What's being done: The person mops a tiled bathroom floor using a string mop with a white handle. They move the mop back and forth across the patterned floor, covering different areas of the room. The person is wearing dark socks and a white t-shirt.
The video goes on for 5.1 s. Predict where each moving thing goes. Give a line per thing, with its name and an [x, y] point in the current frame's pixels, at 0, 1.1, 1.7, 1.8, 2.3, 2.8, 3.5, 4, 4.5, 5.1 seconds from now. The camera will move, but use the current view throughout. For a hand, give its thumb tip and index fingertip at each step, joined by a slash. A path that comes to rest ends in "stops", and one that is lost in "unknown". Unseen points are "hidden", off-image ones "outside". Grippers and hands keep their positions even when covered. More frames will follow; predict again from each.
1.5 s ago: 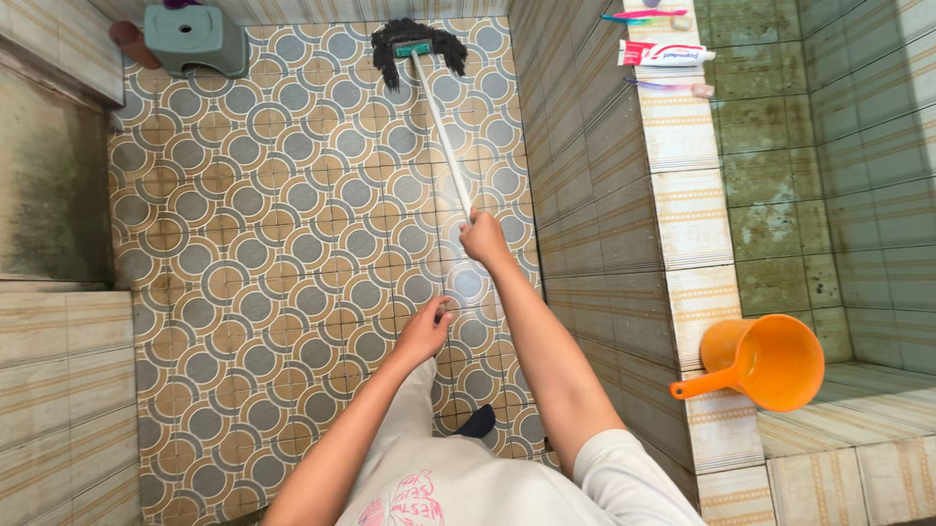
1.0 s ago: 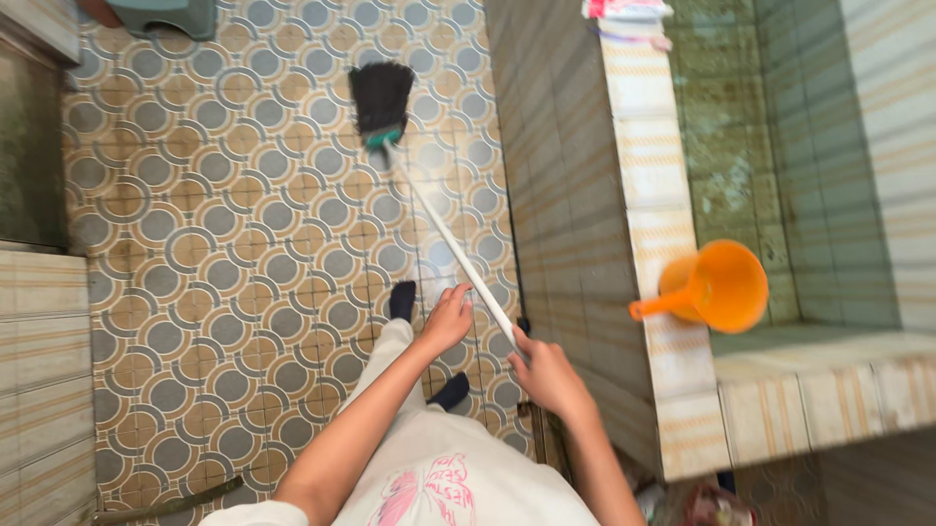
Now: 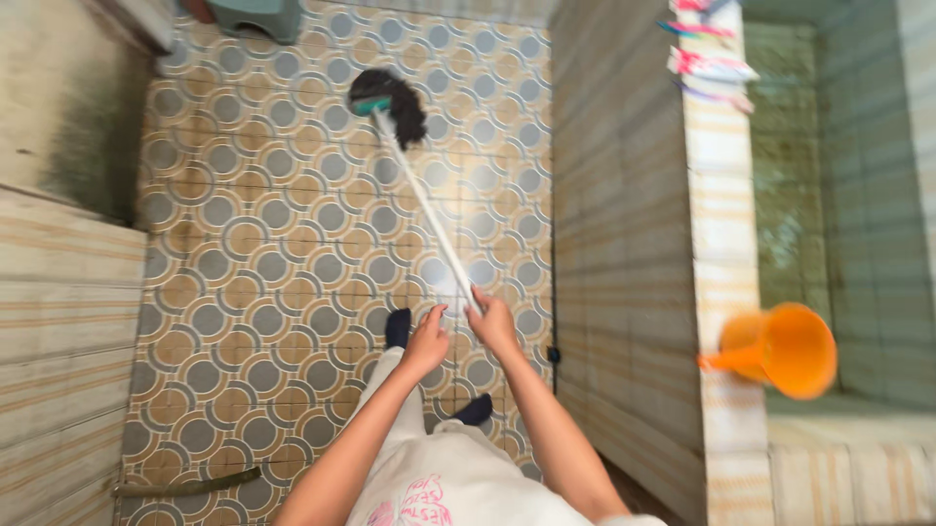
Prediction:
string mop with white handle: [418, 190] [418, 261] [401, 295] [390, 268] [328, 95] [327, 95] [385, 328] [299, 224] [236, 127] [328, 283]
left hand: [441, 332]/[444, 305] [460, 335]/[460, 316] [450, 369]/[449, 350] [438, 361]/[437, 341] [348, 296]/[346, 281] [348, 286]/[346, 273] [440, 353]/[440, 336] [382, 320]/[378, 305] [310, 299]/[306, 285] [406, 336]/[400, 313]
right hand: [467, 308]/[475, 287] [501, 435]/[506, 395] [476, 441]/[481, 407] [461, 404]/[468, 377] [372, 200]/[384, 191] [383, 211]/[389, 193] [493, 496]/[488, 447] [391, 345]/[392, 318] [315, 235]/[320, 209] [432, 435]/[428, 389]

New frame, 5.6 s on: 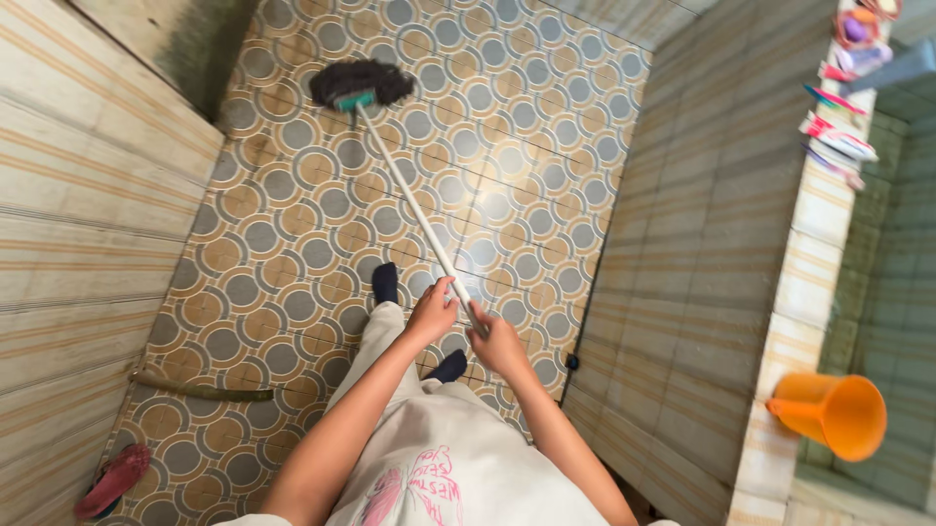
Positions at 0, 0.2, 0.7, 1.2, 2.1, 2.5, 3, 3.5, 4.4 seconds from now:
string mop with white handle: [404, 187] [370, 119] [349, 60] [414, 220] [332, 107] [361, 160] [396, 246] [335, 172] [512, 280]
left hand: [456, 300]/[452, 278] [429, 279]/[422, 258] [399, 252]/[392, 236] [460, 288]/[458, 272] [398, 242]/[390, 227] [423, 257]/[415, 240] [457, 301]/[452, 282] [403, 248]/[395, 236] [563, 389]/[562, 368]
right hand: [470, 332]/[473, 305] [434, 260]/[437, 233] [404, 186]/[406, 157] [521, 382]/[511, 339] [402, 232]/[405, 208] [456, 299]/[450, 266] [516, 391]/[512, 352] [424, 266]/[421, 248] [576, 460]/[576, 429]

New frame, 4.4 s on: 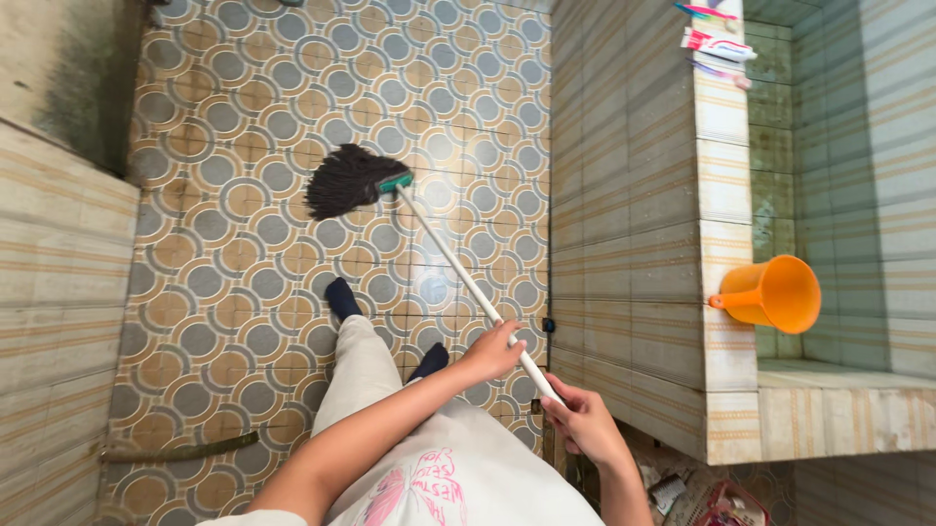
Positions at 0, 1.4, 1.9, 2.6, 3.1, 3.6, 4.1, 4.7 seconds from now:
string mop with white handle: [446, 251] [166, 82] [207, 73] outside outside outside outside outside
left hand: [524, 342]/[520, 324] [94, 185]/[118, 190] outside/[32, 163] outside outside outside outside outside
right hand: [543, 401]/[540, 374] [165, 199]/[182, 202] [195, 162]/[193, 162] [290, 31]/[306, 38] [129, 23]/[151, 36] [75, 67]/[73, 64] [308, 1]/outside outside

